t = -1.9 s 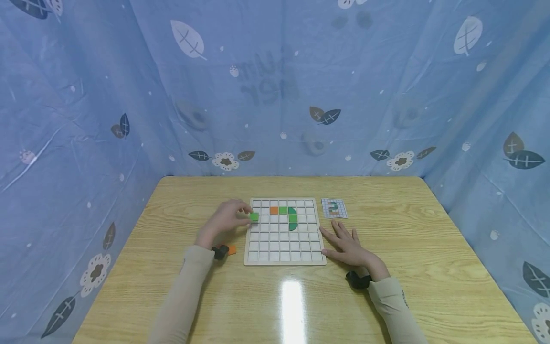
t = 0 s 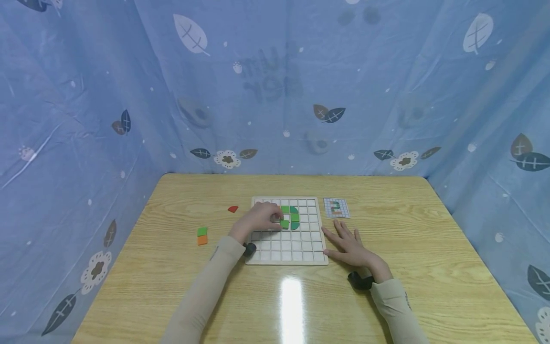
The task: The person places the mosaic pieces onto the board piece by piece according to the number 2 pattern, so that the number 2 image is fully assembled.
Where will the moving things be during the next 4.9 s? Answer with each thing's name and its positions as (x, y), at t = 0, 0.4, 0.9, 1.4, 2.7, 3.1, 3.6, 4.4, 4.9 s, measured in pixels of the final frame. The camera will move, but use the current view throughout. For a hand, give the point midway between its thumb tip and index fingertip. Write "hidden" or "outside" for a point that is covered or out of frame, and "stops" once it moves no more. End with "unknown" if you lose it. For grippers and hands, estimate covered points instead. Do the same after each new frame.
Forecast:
left hand: (284, 226) (285, 227) (285, 227) (280, 224) (244, 219) (234, 219) (227, 222) (229, 212) (235, 209)

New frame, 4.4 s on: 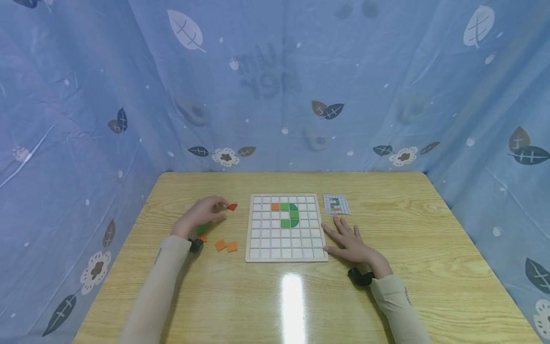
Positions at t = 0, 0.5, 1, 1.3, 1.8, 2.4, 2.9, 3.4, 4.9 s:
red quarter-circle tile: (232, 206) (234, 205) (235, 206) (235, 209) (236, 210) (237, 211) (238, 211) (236, 211) (245, 208)
left hand: (228, 211) (234, 207) (238, 208) (239, 210) (239, 212) (240, 211) (241, 212) (239, 213) (249, 211)

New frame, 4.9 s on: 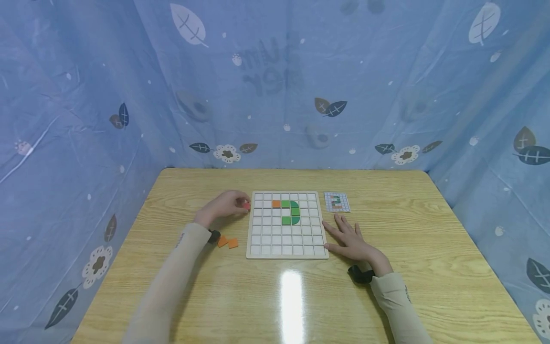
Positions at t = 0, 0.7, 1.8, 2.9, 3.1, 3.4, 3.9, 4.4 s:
red quarter-circle tile: (247, 205) (259, 208) (274, 217) (277, 220) stops
left hand: (251, 208) (263, 211) (278, 219) stops

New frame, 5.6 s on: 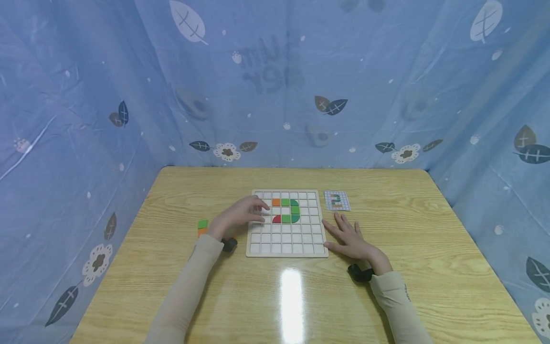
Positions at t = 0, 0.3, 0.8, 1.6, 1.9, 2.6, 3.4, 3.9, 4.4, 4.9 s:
green square tile: (203, 224) (203, 224) hidden hidden hidden (202, 223) (202, 221) (202, 220) (208, 217) (218, 214)
left hand: (269, 216) (259, 216) (244, 217) (218, 219) (211, 222) (201, 224) (199, 222) (200, 222) (206, 218) (216, 215)

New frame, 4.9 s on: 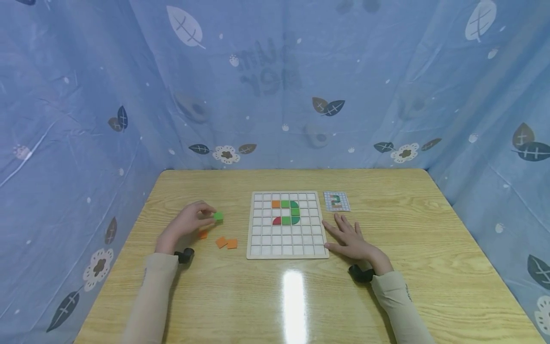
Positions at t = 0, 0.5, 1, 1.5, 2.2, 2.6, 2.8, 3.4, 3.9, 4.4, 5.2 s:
green square tile: (218, 216) (229, 214) (241, 213) (250, 213) (263, 218) (272, 225) (273, 227) (273, 230) stops
left hand: (216, 218) (227, 215) (239, 216) (249, 216) (262, 220) (272, 227) stops

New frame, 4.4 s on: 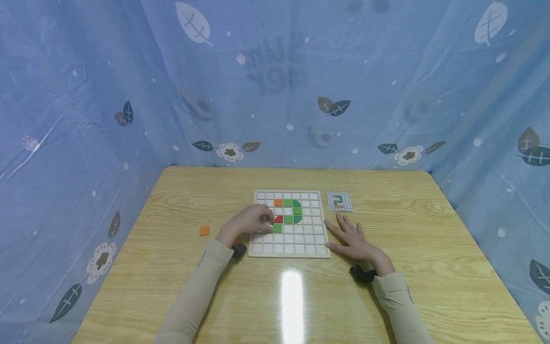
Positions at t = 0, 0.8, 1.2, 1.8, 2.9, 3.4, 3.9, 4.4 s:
left hand: (275, 229) (276, 227) (262, 223) (242, 221) (208, 226) (204, 231) (203, 233) (207, 228)

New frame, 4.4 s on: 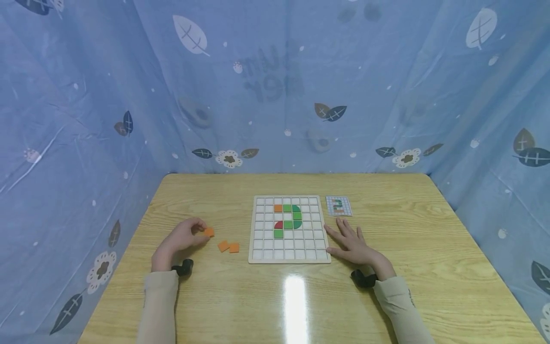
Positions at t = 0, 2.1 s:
orange square tile: (209, 232) (255, 233)
left hand: (207, 234) (255, 237)

